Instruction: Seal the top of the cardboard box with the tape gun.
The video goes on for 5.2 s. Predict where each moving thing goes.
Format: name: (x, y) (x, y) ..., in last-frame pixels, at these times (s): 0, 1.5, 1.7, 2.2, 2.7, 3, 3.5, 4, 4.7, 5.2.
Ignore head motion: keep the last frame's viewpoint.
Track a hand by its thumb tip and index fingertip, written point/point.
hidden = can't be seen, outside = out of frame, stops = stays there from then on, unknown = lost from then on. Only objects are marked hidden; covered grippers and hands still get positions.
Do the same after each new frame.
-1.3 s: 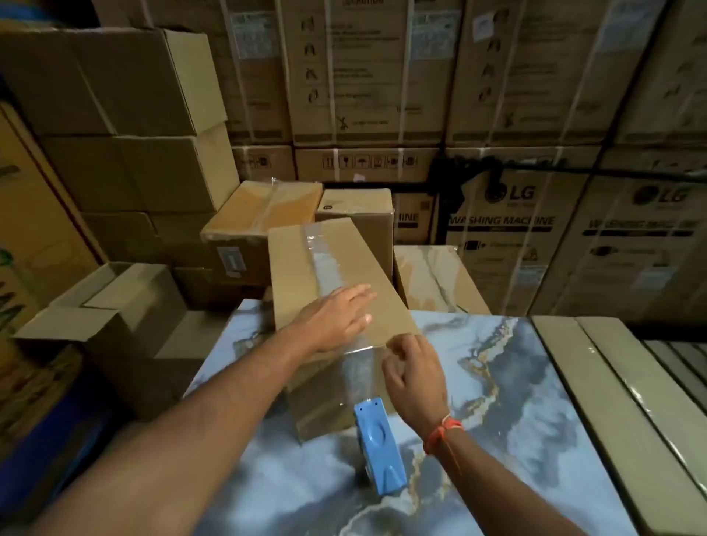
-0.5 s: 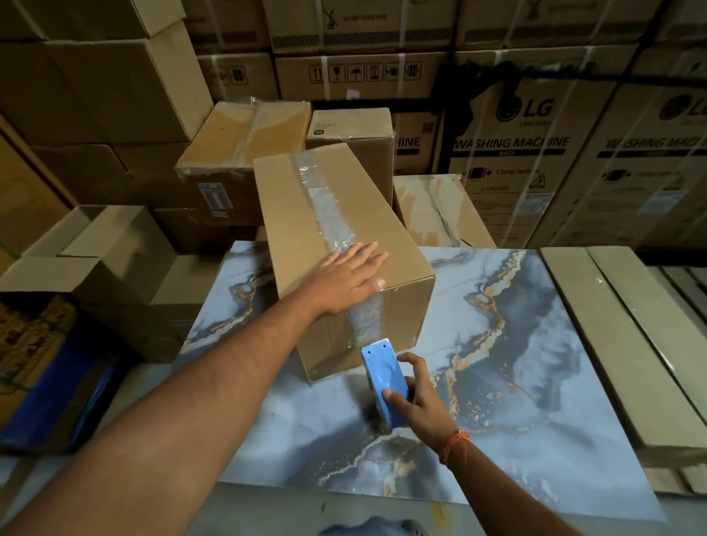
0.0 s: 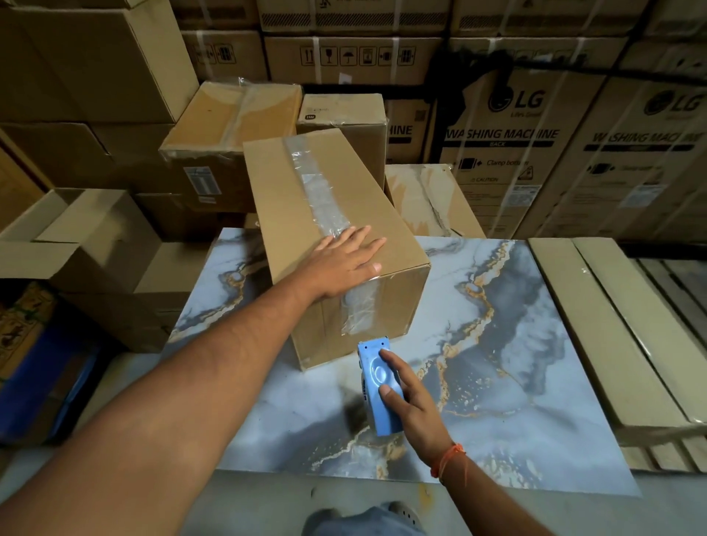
taped brown cardboard box: (334, 243) (333, 243) (335, 244) (337, 243) (332, 237) (327, 231) (317, 228) (320, 229) (322, 234) (337, 245)
blue tape gun with clear tape roll: (380, 387) (388, 380) (412, 364) (445, 373) (440, 382) stops
left hand: (377, 263)/(382, 235) (378, 263)/(382, 235) (379, 262)/(383, 235) (378, 262)/(382, 234) (376, 265)/(383, 237) (360, 244)/(375, 218) (359, 243)/(375, 217) (361, 244)/(375, 218) (359, 240)/(360, 211) (340, 246)/(323, 222)
right hand: (382, 387)/(382, 355) (388, 373)/(387, 354) (407, 377)/(405, 345) (426, 391)/(421, 347) (372, 331)/(395, 298) (328, 302)/(369, 281) (319, 290)/(368, 287) (335, 307)/(374, 307) (338, 282)/(367, 253) (396, 279)/(397, 248)

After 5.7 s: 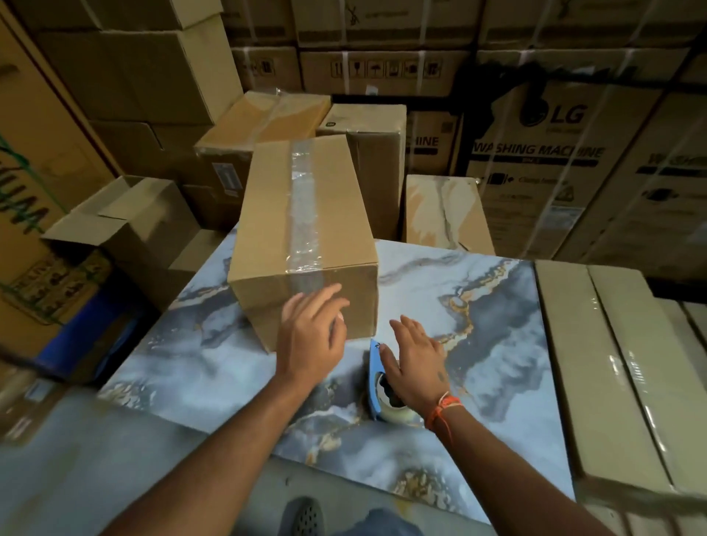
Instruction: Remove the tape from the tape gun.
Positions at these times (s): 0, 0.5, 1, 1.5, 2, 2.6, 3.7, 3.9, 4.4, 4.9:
blue tape gun with clear tape roll: (387, 387) (383, 379) (390, 382) (381, 369) (371, 368) (374, 370) (378, 369) (380, 373) (389, 376) (396, 361)
left hand: (336, 314)/(344, 303) (376, 382)/(369, 369) (388, 378)/(377, 365) (386, 377)/(370, 364) (375, 385)/(363, 364) (378, 390)/(369, 342) (384, 386)/(379, 348) (391, 397)/(383, 353) (407, 393)/(388, 346) (413, 379)/(398, 332)
right hand: (384, 343)/(392, 321) (407, 389)/(393, 363) (422, 397)/(397, 367) (408, 381)/(398, 351) (395, 377)/(385, 350) (403, 353)/(395, 357) (409, 358)/(403, 354) (405, 361)/(397, 358) (418, 361)/(412, 359) (430, 350)/(427, 347)

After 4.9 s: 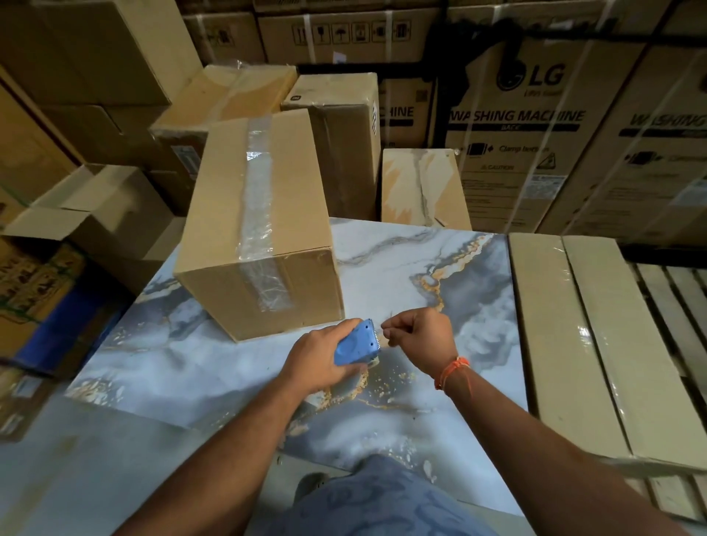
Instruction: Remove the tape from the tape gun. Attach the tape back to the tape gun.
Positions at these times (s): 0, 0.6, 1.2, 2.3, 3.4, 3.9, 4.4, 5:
blue tape gun with clear tape roll: (357, 346) (353, 345) (369, 349) (444, 372) (415, 368) stops
left hand: (372, 364)/(359, 316) (361, 365)/(359, 324) (368, 366)/(377, 326) (444, 387)/(448, 350) (468, 358)/(470, 357) (471, 352)/(469, 357) (470, 353)/(467, 356) (468, 351)/(463, 356)
right hand: (389, 333)/(386, 331) (414, 321)/(412, 321) (457, 333)/(455, 330) (512, 367)/(503, 355) (477, 372)/(496, 343) (469, 376)/(484, 379) (471, 376)/(489, 379) (469, 377)/(471, 369)

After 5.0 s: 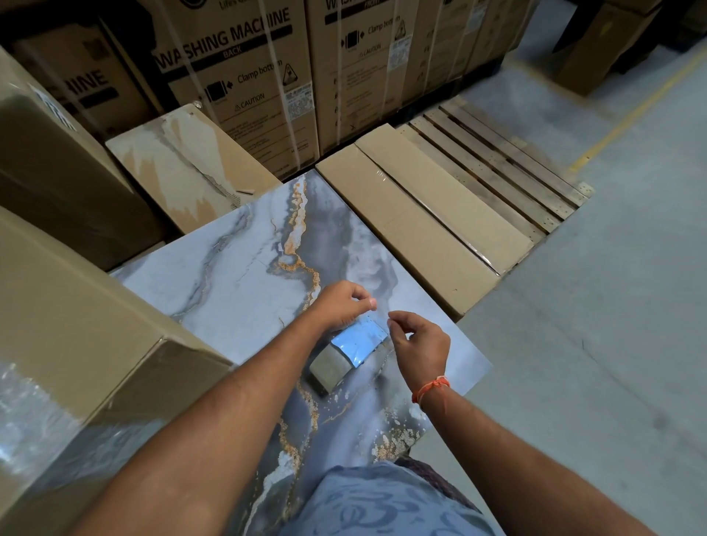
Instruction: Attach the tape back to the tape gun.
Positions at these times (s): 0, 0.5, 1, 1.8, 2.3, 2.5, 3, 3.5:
left hand: (374, 301)/(372, 307) (370, 320)/(379, 308) (369, 318)/(372, 315) (359, 322)/(365, 319) (357, 327)/(364, 328) (357, 328)/(363, 328) (363, 330)/(363, 331) (361, 344)/(368, 336)
right hand: (393, 322)/(389, 315) (393, 321)/(388, 316) (385, 330)/(390, 315) (376, 338)/(372, 338) (381, 340)/(373, 344) (383, 338)/(380, 340) (372, 343)/(372, 338) (366, 364)/(365, 355)

